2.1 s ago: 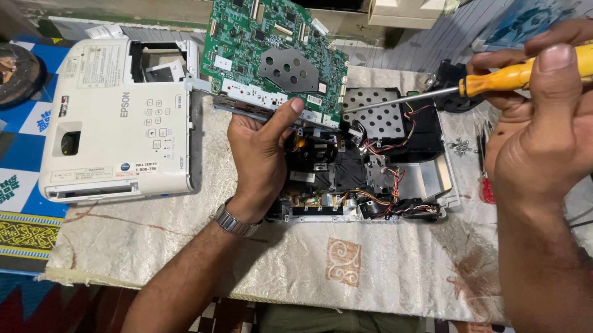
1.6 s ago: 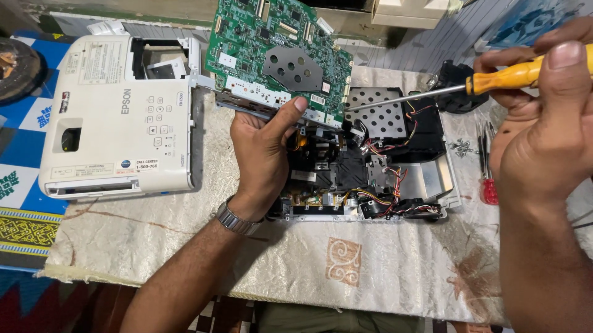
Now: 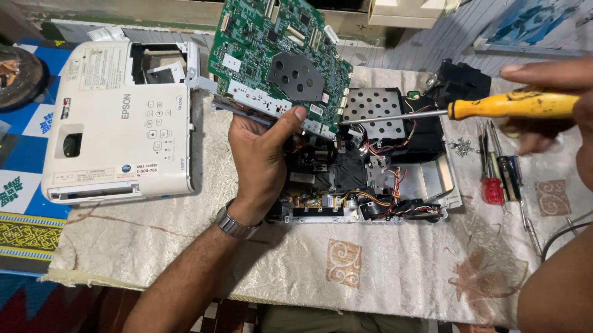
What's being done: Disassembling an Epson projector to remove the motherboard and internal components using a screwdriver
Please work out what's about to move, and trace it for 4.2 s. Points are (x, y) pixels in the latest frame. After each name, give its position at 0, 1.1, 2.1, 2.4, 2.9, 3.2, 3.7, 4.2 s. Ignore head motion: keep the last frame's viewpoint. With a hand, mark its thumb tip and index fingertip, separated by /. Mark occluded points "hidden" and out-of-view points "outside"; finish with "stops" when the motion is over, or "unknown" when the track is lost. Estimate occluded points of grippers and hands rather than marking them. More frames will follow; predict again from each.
green motherboard with metal bracket: (278, 63) (261, 57) (258, 53) (257, 53) (255, 53) stops
yellow-handled screwdriver: (461, 109) (462, 101) (462, 94) (462, 93) (459, 89) stops
left hand: (305, 109)/(275, 134) (290, 99)/(278, 113) (290, 99)/(268, 120) (290, 99)/(265, 127) (288, 98)/(267, 128) (288, 97)/(258, 138) (287, 97)/(252, 144) (286, 96)/(251, 142)
right hand: (543, 95)/(510, 70) (556, 93)/(538, 71) (551, 86)/(558, 50) (548, 85)/(560, 45) (550, 66)/(548, 43) (549, 67)/(543, 50) (554, 76)/(537, 46) (540, 74)/(541, 57)

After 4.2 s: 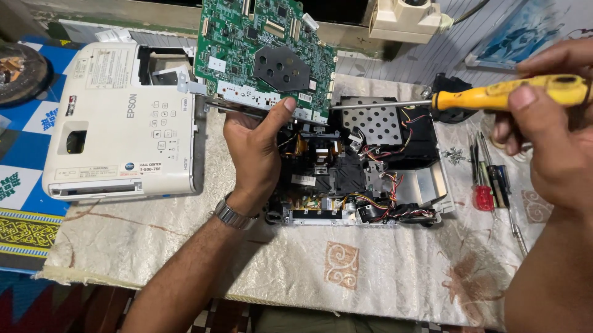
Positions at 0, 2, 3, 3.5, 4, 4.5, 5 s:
green motherboard with metal bracket: (264, 57) (257, 53) (279, 63) (283, 62) (289, 73) (280, 67) (276, 78)
yellow-handled screwdriver: (450, 100) (517, 93) (547, 221) (546, 219) (551, 194) (455, 152) (435, 178)
left hand: (294, 99)/(259, 141) (280, 96)/(269, 88) (283, 103)/(247, 126) (289, 104)/(253, 133) (304, 108)/(278, 126) (294, 108)/(258, 141) (288, 107)/(268, 136)
right hand: (526, 86)/(526, 71) (590, 94)/(566, 97) (557, 241)/(587, 247) (560, 241)/(588, 251) (592, 213)/(584, 202) (482, 186)/(509, 170) (463, 209)/(449, 181)

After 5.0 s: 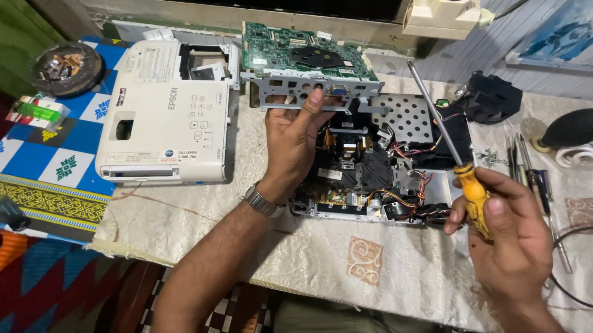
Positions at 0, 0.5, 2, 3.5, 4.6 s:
green motherboard with metal bracket: (308, 68) (297, 67) (281, 63) (262, 62) (252, 65)
yellow-handled screwdriver: (464, 172) (392, 191) (387, 186) (396, 136) (422, 129)
left hand: (318, 96)/(297, 125) (318, 99)/(297, 116) (317, 123)/(322, 105) (298, 109)/(299, 84) (302, 121)/(313, 96)
right hand: (493, 204)/(480, 176) (404, 212)/(394, 176) (399, 198)/(378, 171) (467, 155)/(462, 137) (498, 131)/(481, 123)

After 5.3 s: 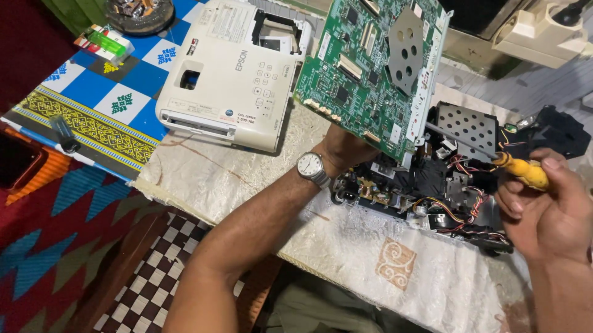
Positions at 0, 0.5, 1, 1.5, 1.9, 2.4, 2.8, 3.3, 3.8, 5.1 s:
green motherboard with metal bracket: (375, 69) (376, 73) (338, 50) (342, 51) (339, 51) (340, 51) (356, 58) (377, 63) stops
yellow-handled screwdriver: (501, 159) (508, 158) (501, 157) (507, 149) (501, 141) (503, 137) (548, 173) (488, 212) (487, 198) (464, 164)
left hand: (344, 130)/(345, 101) (343, 123)/(356, 97) (368, 109)/(388, 89) (371, 102)/(376, 81) (358, 101)/(378, 80) (355, 109)/(378, 86) (366, 106)/(386, 87) (403, 117)/(403, 104) (406, 119)/(400, 127) (399, 127)/(400, 120)
right hand: (549, 163)/(534, 160) (568, 174)/(553, 157) outside/(560, 168) (574, 187)/outside outside/(573, 153) (544, 169)/(581, 161) outside (447, 114)/(432, 129) (423, 116)/(424, 115) (431, 121)/(433, 115)

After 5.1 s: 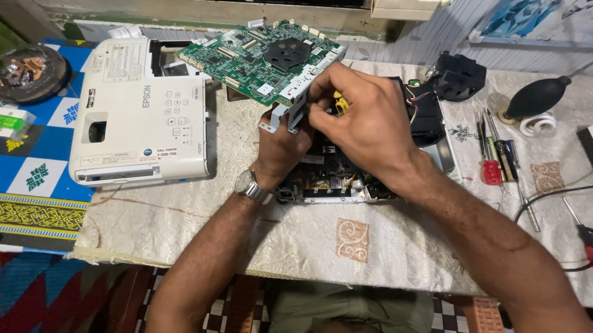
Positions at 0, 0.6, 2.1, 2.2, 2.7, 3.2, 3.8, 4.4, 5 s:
green motherboard with metal bracket: (269, 65) (269, 64) (304, 62) (302, 62) (287, 64) (277, 66) (277, 67) (272, 67) (268, 65)
yellow-handled screwdriver: (357, 134) (356, 133) (524, 98) (526, 87) (501, 56) (460, 63) (443, 67) (398, 102) (397, 102)
left hand: (310, 114)/(308, 108) (306, 113)/(303, 102) (318, 88)/(306, 89) (318, 87)/(307, 96) (293, 78)/(284, 86) (286, 80)/(273, 86) (288, 79)/(273, 85) (283, 78)/(267, 76) (276, 77)/(242, 75)
right hand: (316, 104)/(314, 98) (315, 102)/(316, 97) (590, 24)/(592, 10) outside/(578, 10) (554, 34)/(569, 16) (511, 48)/(532, 44) (488, 64)/(554, 70) (423, 145)/(474, 174) (438, 150)/(460, 169)

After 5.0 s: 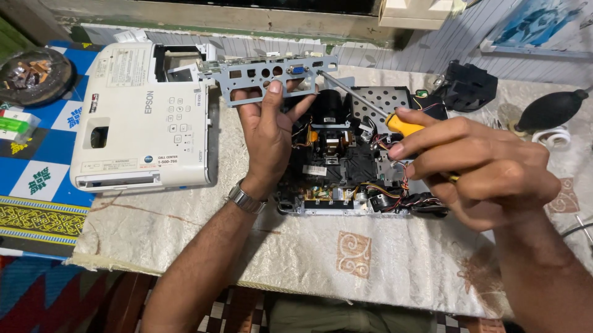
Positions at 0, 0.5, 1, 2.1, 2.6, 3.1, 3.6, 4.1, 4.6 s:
yellow-handled screwdriver: (396, 122) (406, 115) (413, 110) (404, 99) (412, 101) (409, 90) (402, 89) (406, 88) (406, 86)
left hand: (274, 88)/(241, 83) (272, 87)/(246, 81) (273, 88)/(247, 79) (267, 88)/(249, 83) (274, 91)/(260, 86) (270, 89)/(255, 80) (269, 89)/(254, 80) (268, 89)/(252, 81) (267, 89)/(249, 76)
right hand: (438, 176)/(462, 196) (461, 172)/(494, 182) (466, 165)/(504, 185) (441, 118)/(448, 103) (481, 121)/(483, 79) (460, 107)/(488, 75) (459, 104)/(475, 69) (461, 100)/(483, 64) (458, 93)/(479, 70)

